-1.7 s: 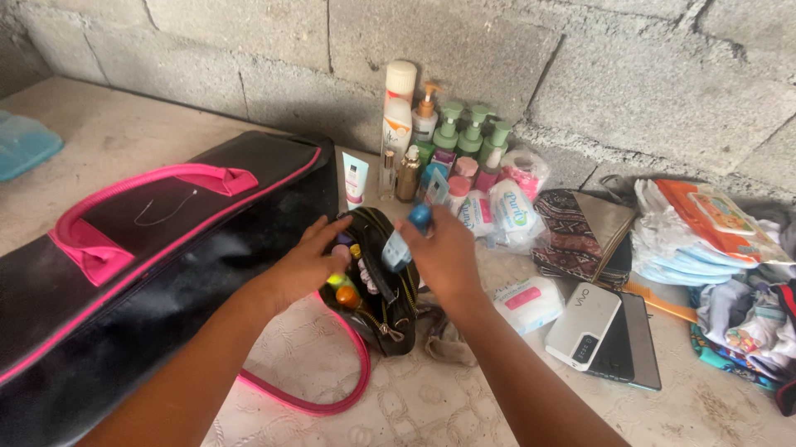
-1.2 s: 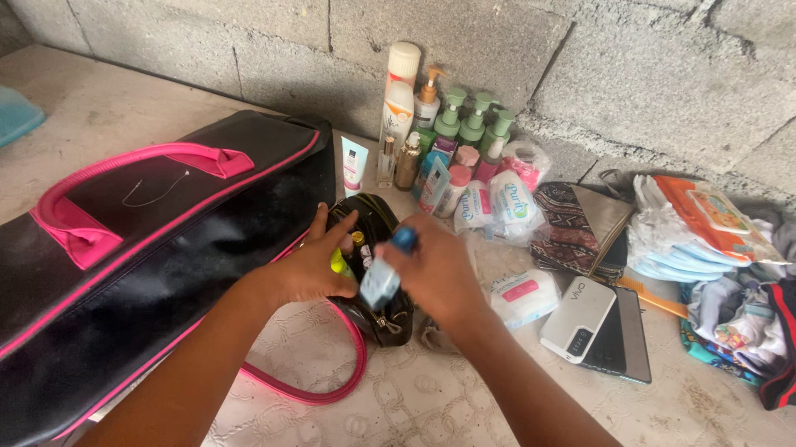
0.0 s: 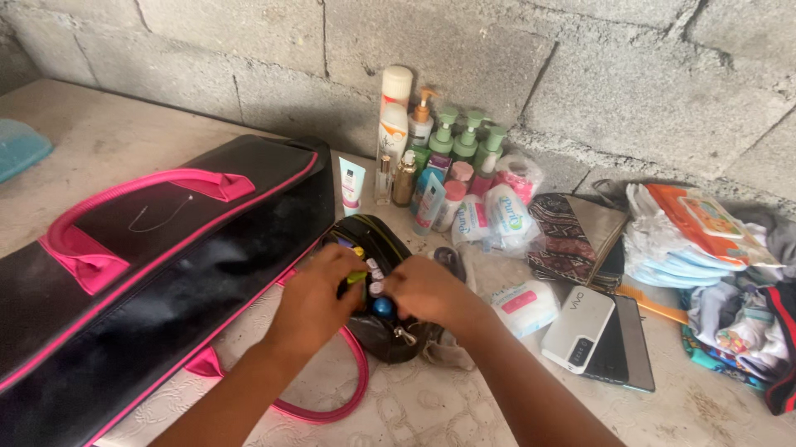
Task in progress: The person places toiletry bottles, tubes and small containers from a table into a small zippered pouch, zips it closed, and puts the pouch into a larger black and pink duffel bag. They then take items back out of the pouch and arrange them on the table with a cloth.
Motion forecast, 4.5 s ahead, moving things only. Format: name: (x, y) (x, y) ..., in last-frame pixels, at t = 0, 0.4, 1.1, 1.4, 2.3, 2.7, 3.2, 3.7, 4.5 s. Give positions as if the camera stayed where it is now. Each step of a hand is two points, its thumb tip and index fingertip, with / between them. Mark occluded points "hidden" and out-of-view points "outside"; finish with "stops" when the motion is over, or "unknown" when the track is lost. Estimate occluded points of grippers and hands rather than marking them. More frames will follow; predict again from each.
small white bottle with orange band: hidden hidden (428, 267) (428, 267) (428, 267) (424, 265) (411, 209) (406, 243) hidden
left hand: (359, 284)/(363, 268) (376, 299)/(361, 254) (340, 258)/(328, 242) (355, 235)/(314, 231) (409, 273)/(349, 221) (398, 271)/(350, 216) (393, 275)/(352, 216) (380, 273)/(345, 212) (378, 272)/(349, 211)
right hand: (386, 309)/(388, 301) (395, 269)/(409, 279) (365, 281)/(377, 290) (418, 254)/(411, 251) (417, 287)/(436, 267) (416, 293)/(428, 302) (414, 235)/(437, 216) (412, 253)/(426, 236) (391, 269)/(394, 271)

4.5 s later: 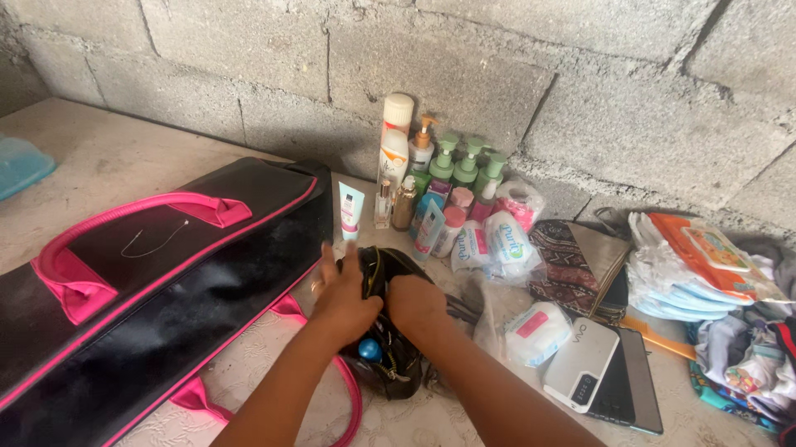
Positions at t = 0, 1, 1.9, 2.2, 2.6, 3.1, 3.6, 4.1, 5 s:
small black zippered pouch: (383, 325) (397, 321) (393, 328) (393, 328) (391, 320) (370, 301) stops
light blue tube with pink label: (429, 228) (429, 231) (411, 282) (404, 301) (384, 282) stops
pale mint and white tube with dark logo: (350, 210) (350, 210) (350, 210) (350, 210) (350, 210) (353, 207) (391, 217) (466, 234) (482, 252)
left hand: (378, 302)/(351, 239) (391, 312)/(388, 280) (394, 310)/(389, 268) (391, 309)/(380, 264) (386, 302)/(376, 255) (375, 292)/(365, 249) (374, 284)/(365, 239) (465, 270)/(448, 246) (444, 257)/(464, 266)
right hand: (392, 298)/(395, 300) (431, 256)/(450, 249) (409, 246)/(422, 247) (390, 279)/(404, 275) (384, 254)/(400, 252) (352, 221)/(371, 198) (396, 213)/(401, 211) (499, 220)/(483, 223) (460, 263)/(447, 241)

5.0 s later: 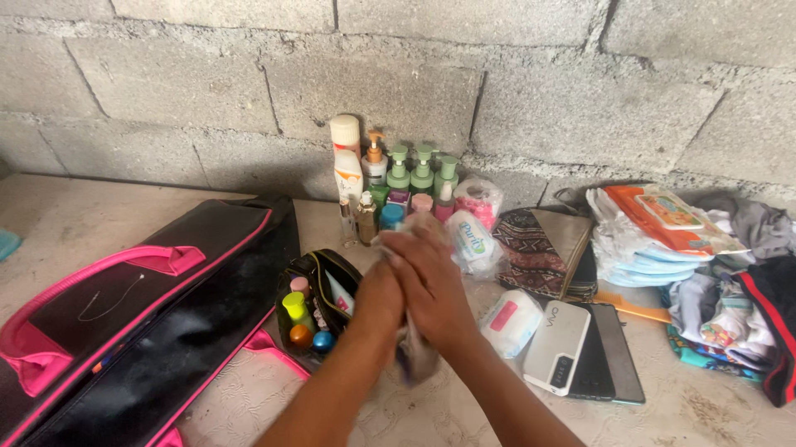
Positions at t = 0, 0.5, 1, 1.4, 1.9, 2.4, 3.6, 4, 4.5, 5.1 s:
small black zippered pouch: (317, 304) (317, 304) (317, 304) (317, 304) (317, 304) (317, 304) (324, 310) (329, 324) (335, 316) (335, 323)
pale mint and white tube with dark logo: (425, 245) (434, 255) (407, 231) (404, 231) (428, 250) (435, 260) (321, 261) (331, 278) (334, 263) (327, 269)
grey cloth with dark trim: (417, 310) (426, 333) (411, 321) (403, 324) (421, 333) (419, 336) (378, 358) stops
left hand: (395, 256)/(417, 262) (421, 267)/(434, 282) (385, 240)/(410, 262) (383, 248)/(416, 280) (406, 266)/(420, 272) (418, 266)/(420, 269) (340, 318)/(336, 304) (313, 326)/(283, 312) (317, 314)/(282, 292) (320, 326)/(316, 326)
right hand: (404, 260)/(391, 241) (439, 259)/(460, 227) (417, 280)/(435, 235) (410, 283)/(420, 241) (447, 275)/(451, 248) (446, 279)/(446, 265) (332, 278)/(346, 268) (345, 283)/(352, 277) (328, 305)/(353, 287) (327, 286)/(317, 266)

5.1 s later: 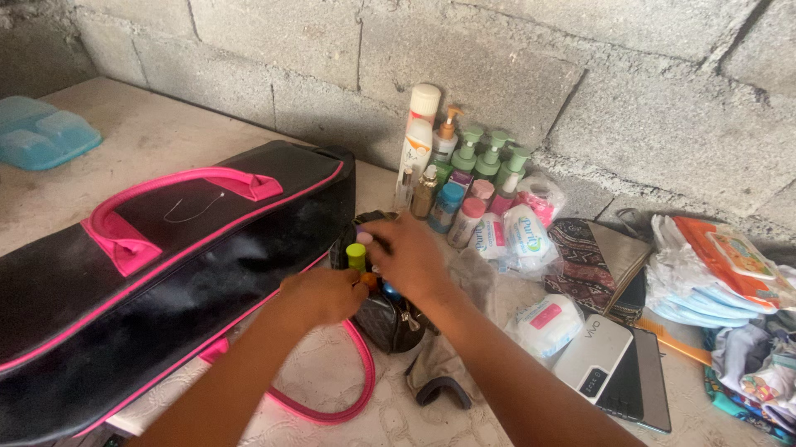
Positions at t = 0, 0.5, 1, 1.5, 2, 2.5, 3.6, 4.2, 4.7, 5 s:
small black zippered pouch: (379, 288) (378, 281) (382, 296) (376, 291) (370, 282) (371, 279) (380, 294) (384, 306) stops
neon yellow-green bottle: (356, 257) (363, 266) (369, 270) (358, 275) (350, 263) (362, 261) (362, 261) (362, 261) hidden hidden
left hand: (360, 288)/(352, 288) (345, 281)/(347, 273) (342, 294)/(339, 297) (322, 288)/(341, 288) (328, 250)/(333, 252) (348, 256)/(348, 228) (365, 269)/(368, 262) (368, 264)/(368, 265) (363, 274)/(364, 271) (368, 269)/(371, 262)
right hand: (377, 251)/(371, 229) (356, 271)/(360, 259) (363, 270)/(362, 261) (370, 279)/(362, 264) (363, 279)/(362, 252) (366, 286)/(376, 289) (392, 303)/(404, 304) (414, 311)/(419, 310) (371, 288)/(370, 271) (376, 289)/(383, 273)

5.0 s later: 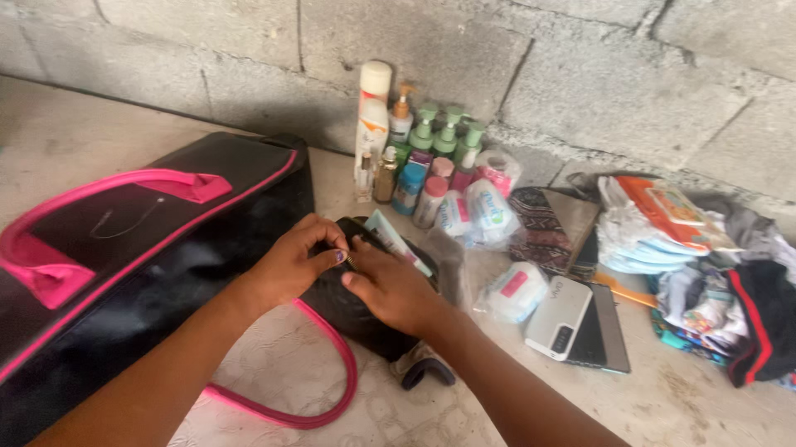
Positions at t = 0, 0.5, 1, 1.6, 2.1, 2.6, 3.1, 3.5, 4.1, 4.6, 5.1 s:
small black zippered pouch: (367, 292) (372, 291) (371, 288) (375, 285) (369, 287) (362, 297) (361, 292) (373, 292) (382, 306) stops
left hand: (341, 257)/(343, 250) (371, 276)/(376, 251) (384, 286)/(387, 276) (380, 291)/(382, 282) (365, 288)/(363, 278) (367, 282)/(357, 284) (356, 279)/(357, 269) (352, 282)/(349, 280) (365, 284)/(362, 279) (375, 271)/(362, 274) (368, 254)/(367, 265)
right hand: (352, 277)/(356, 260) (438, 266)/(430, 270) (415, 305)/(426, 297) (419, 289)/(417, 283) (416, 272)/(423, 280) (388, 282)/(407, 272) (389, 276)/(388, 249) (406, 247)/(412, 237) (388, 268)/(396, 272) (400, 254)/(393, 262) (397, 261)/(400, 267)

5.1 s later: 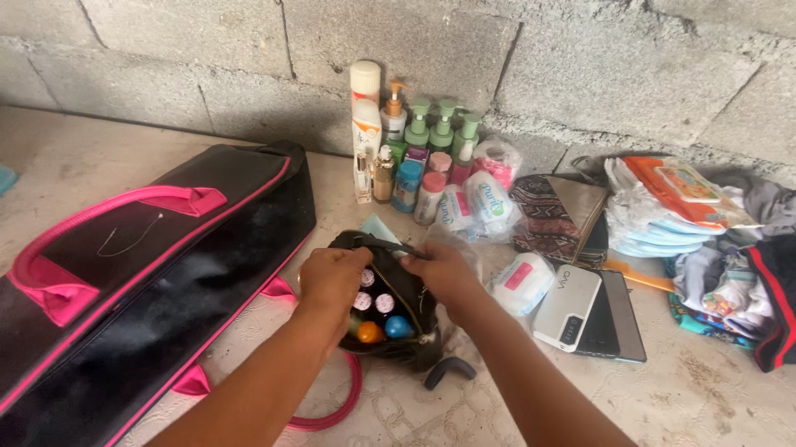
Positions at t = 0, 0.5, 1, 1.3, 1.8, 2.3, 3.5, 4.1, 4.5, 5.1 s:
small black zippered pouch: (386, 302) (382, 280) (388, 277) (385, 276) (377, 279) (376, 283) (388, 272) (389, 273) (385, 273) (391, 283)
left hand: (371, 252)/(371, 262) (361, 226)/(364, 240) (372, 242)/(364, 252) (371, 234)/(366, 244) (349, 241)/(352, 245) (340, 257)/(362, 235) (370, 322)/(373, 295) (393, 305)/(379, 297) (368, 315)/(357, 305) (360, 327)/(373, 310)
right hand: (402, 258)/(406, 263) (399, 289)/(422, 258) (426, 283)/(425, 271) (416, 284)/(418, 279) (411, 283)/(415, 274) (422, 279)/(417, 268) (439, 268)/(441, 264) (438, 286)/(440, 277) (422, 299)/(432, 293) (406, 344)/(421, 343)

